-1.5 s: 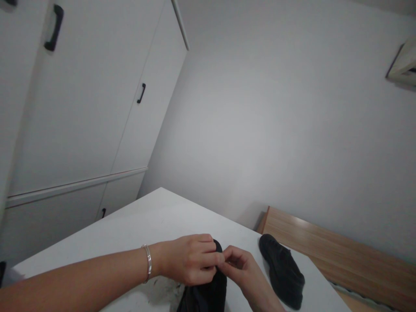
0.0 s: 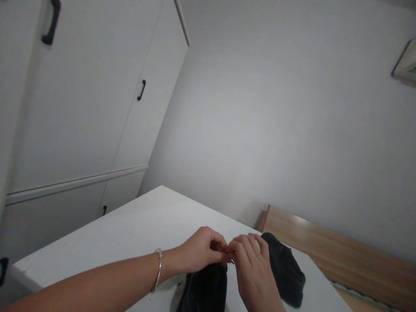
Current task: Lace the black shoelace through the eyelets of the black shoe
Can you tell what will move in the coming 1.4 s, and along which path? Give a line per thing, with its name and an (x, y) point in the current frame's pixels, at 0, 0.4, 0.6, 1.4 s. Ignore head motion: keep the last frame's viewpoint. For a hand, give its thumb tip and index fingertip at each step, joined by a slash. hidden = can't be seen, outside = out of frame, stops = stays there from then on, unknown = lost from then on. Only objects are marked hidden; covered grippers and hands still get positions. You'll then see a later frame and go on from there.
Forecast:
left hand: (233, 264)/(227, 262) (231, 259)/(224, 260) (227, 263)/(222, 261) (217, 259)/(223, 262)
right hand: (238, 251)/(228, 253) (233, 258)/(230, 260) (241, 268)/(235, 269) (222, 251)/(217, 261)

